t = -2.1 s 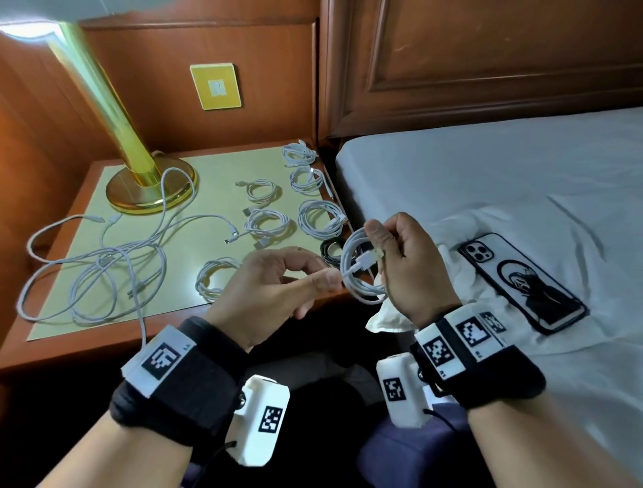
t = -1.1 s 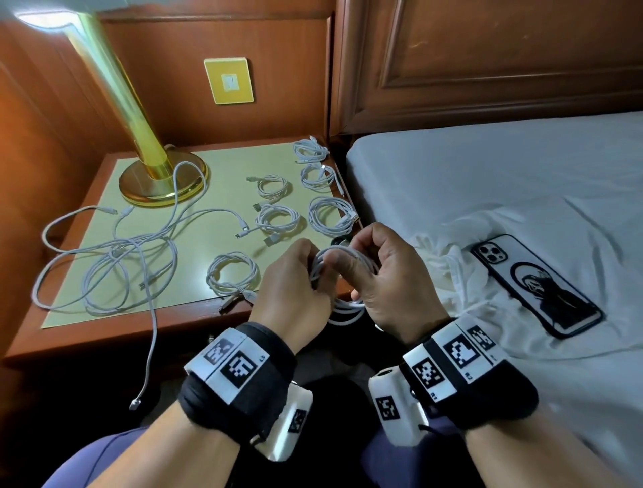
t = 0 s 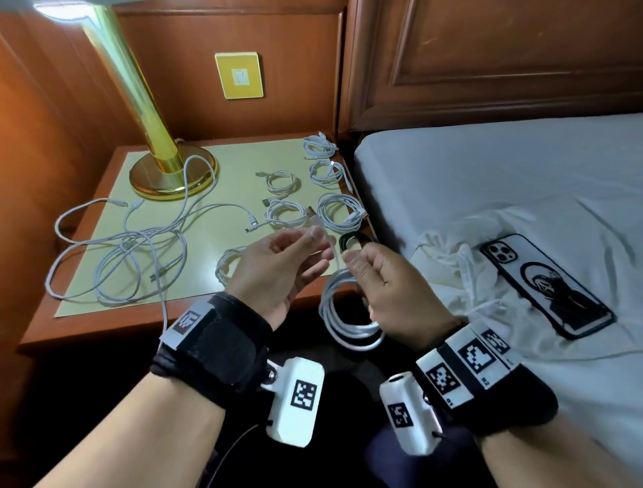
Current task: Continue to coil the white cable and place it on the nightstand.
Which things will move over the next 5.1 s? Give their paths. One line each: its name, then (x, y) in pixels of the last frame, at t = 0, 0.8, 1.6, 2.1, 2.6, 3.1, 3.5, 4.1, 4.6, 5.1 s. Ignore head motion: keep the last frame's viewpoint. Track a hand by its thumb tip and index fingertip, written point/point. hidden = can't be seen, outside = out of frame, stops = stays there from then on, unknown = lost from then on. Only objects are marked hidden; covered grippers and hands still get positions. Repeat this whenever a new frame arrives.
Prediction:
white charging cable: (350, 312) (376, 270) (354, 263) (349, 267) (358, 275) (374, 245) (366, 260) (389, 242) (388, 242) (370, 246)
left hand: (320, 228)/(322, 234) (355, 256)/(362, 248) (338, 243)/(351, 251) (339, 241)/(345, 245) (346, 248)/(353, 254) (358, 256)/(359, 265) (377, 264)/(373, 282) (387, 272)/(377, 289) (379, 259)/(381, 255) (364, 257)/(361, 260)
right hand: (343, 250)/(360, 280) (380, 220)/(393, 200) (357, 250)/(360, 220) (360, 254)/(353, 233) (355, 261)/(354, 241) (375, 223)/(376, 220) (371, 233)/(356, 229) (409, 220)/(398, 232) (411, 209)/(403, 219) (390, 216)/(387, 228)

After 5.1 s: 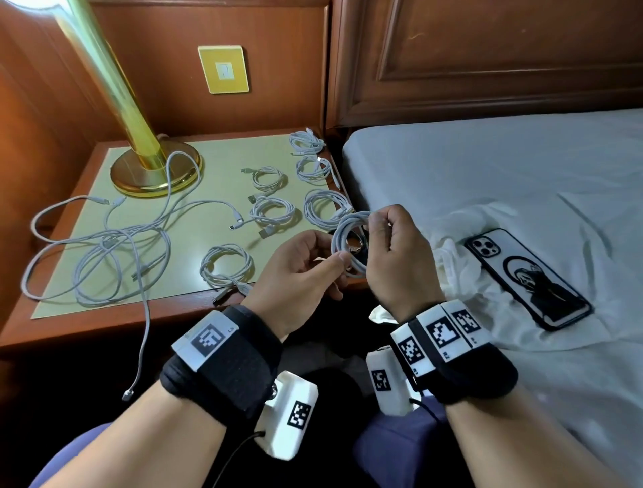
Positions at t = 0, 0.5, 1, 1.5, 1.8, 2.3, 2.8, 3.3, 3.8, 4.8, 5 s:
white charging cable: (354, 242) (314, 250) (300, 268) stops
white charging cable: (100, 241) (100, 241) (100, 241) (100, 241) (100, 241) (100, 241) (96, 240) (39, 221) (44, 223) outside outside
left hand: (347, 253)/(345, 256) (307, 252)/(296, 261) (287, 262)/(277, 262) (273, 257)/(270, 246) (174, 261)/(173, 269) (87, 297)/(80, 304) (60, 305)/(56, 304) (22, 291)/outside outside outside outside
right hand: (374, 212)/(371, 224) (330, 259)/(342, 237) (299, 288)/(315, 253) (303, 290)/(318, 256) (284, 294)/(289, 294) (135, 302)/(151, 300) (83, 278)/(115, 263) (17, 236)/(33, 221) (21, 253)/(88, 226) outside outside

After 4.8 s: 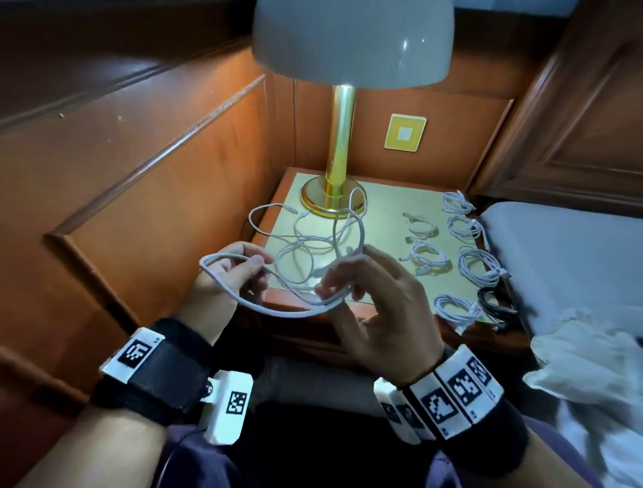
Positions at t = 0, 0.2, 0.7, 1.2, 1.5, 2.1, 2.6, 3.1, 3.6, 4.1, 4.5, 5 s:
white charging cable: (276, 308) (295, 264) (419, 416) (377, 397) (413, 375) (414, 443) (392, 483) (383, 461) outside (383, 459) (401, 469) (384, 464)
left hand: (263, 259)/(267, 265) (236, 286)/(239, 311) (351, 421)/(333, 345) (290, 373)/(302, 394) (336, 401)/(341, 394) (401, 480)/(404, 486) (385, 448)/(378, 458) (393, 450)/(379, 458) (406, 465)/(394, 477) (379, 429)/(389, 429) (396, 454)/(406, 458) (396, 453)/(407, 455)
right hand: (328, 289)/(328, 284) (386, 358)/(389, 315) (521, 463)/outside (488, 464)/outside (542, 420)/(530, 416) (446, 447)/(430, 449) outside/(397, 465) outside/(407, 480) outside (414, 485)/(419, 486) (422, 471)/(422, 449) (418, 483)/(402, 480)

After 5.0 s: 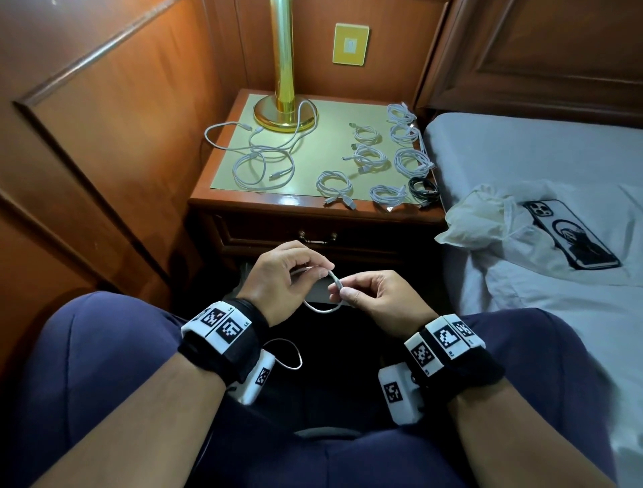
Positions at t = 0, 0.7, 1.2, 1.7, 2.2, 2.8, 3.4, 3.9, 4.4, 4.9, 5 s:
white charging cable: (321, 289) (384, 238) (384, 236) (353, 267) (348, 271) (341, 294) (340, 292) (346, 286) (381, 249) (348, 275) (345, 281)
left hand: (324, 270)/(330, 268) (267, 220)/(271, 214) (304, 267)/(314, 264) (333, 284)/(344, 285) (343, 285)/(341, 285) (331, 266)/(339, 280) (325, 260)/(340, 267) (321, 260)/(321, 262) (303, 268)/(304, 270) (344, 292)/(344, 293) (346, 292)/(344, 292)
right hand: (342, 290)/(331, 291) (411, 237)/(398, 237) (399, 241)/(387, 241) (363, 267)/(355, 274) (361, 268)/(353, 280) (356, 261)/(346, 286) (348, 261)/(352, 287) (364, 259)/(362, 281) (405, 233)/(396, 254) (354, 269)/(353, 286) (349, 273)/(348, 289)

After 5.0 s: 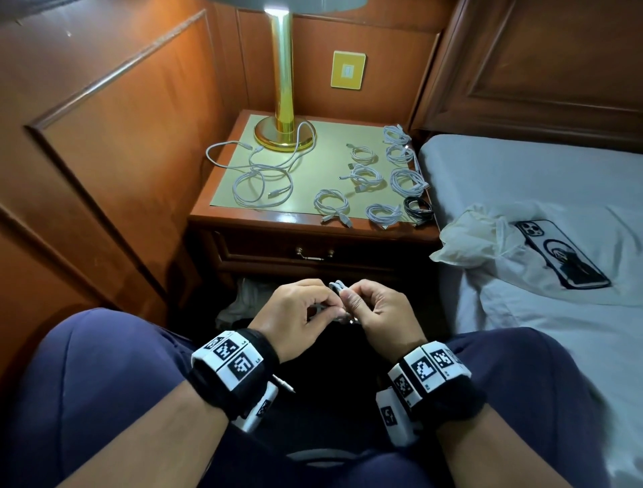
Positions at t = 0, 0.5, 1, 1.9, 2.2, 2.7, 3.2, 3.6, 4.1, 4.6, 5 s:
white charging cable: (341, 300) (342, 315) (341, 312) (347, 288) (385, 271) (360, 285) (341, 317) (342, 314) (338, 317) (335, 306) (334, 309)
left hand: (341, 310)/(340, 310) (318, 283)/(322, 279) (324, 283)/(332, 287) (322, 286)/(318, 276) (308, 276)/(306, 285) (324, 323)/(341, 327) (321, 290)/(324, 287) (329, 282)/(333, 285) (333, 299)/(337, 301) (330, 285)/(343, 284) (331, 293)/(335, 289)
right hand: (344, 291)/(344, 307) (351, 282)/(353, 309) (353, 288)/(353, 306) (361, 274)/(359, 288) (404, 255)/(396, 273) (367, 274)/(365, 290) (346, 294)/(348, 310) (350, 284)/(349, 305) (342, 291)/(341, 310) (346, 277)/(340, 297) (345, 282)/(340, 301)

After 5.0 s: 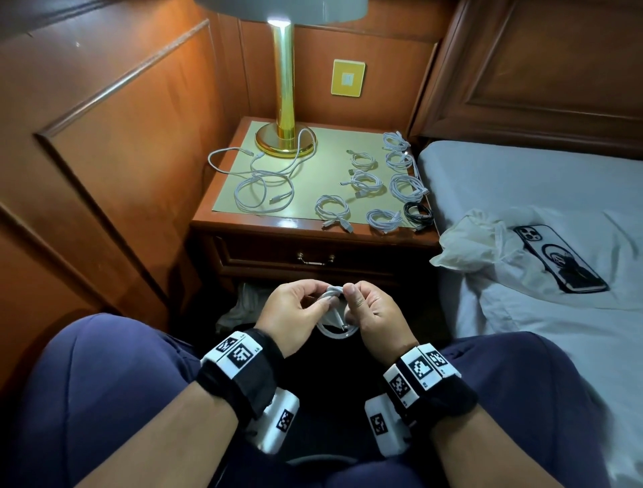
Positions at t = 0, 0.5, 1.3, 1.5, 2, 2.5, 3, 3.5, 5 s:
white charging cable: (337, 313) (339, 308) (349, 311) (345, 309) (337, 309) (319, 273) (342, 156) (322, 176) (316, 165)
long white charging cable: (263, 176) (263, 176) (263, 176) (263, 176) (263, 176) (263, 176) (263, 176) (263, 176) (287, 195)
left hand: (333, 297)/(337, 293) (332, 308)/(339, 294) (334, 307)/(345, 311) (329, 305)/(336, 305) (322, 292)/(326, 292) (311, 257)/(314, 257) (298, 170)/(301, 171) (306, 161)/(306, 161) (276, 199)/(267, 195)
right hand: (347, 287)/(342, 305) (352, 283)/(347, 300) (361, 268)/(365, 300) (356, 277)/(346, 298) (352, 294)/(348, 296) (330, 262)/(333, 270) (355, 153)/(359, 168) (330, 167)/(337, 182) (316, 177)/(320, 181)

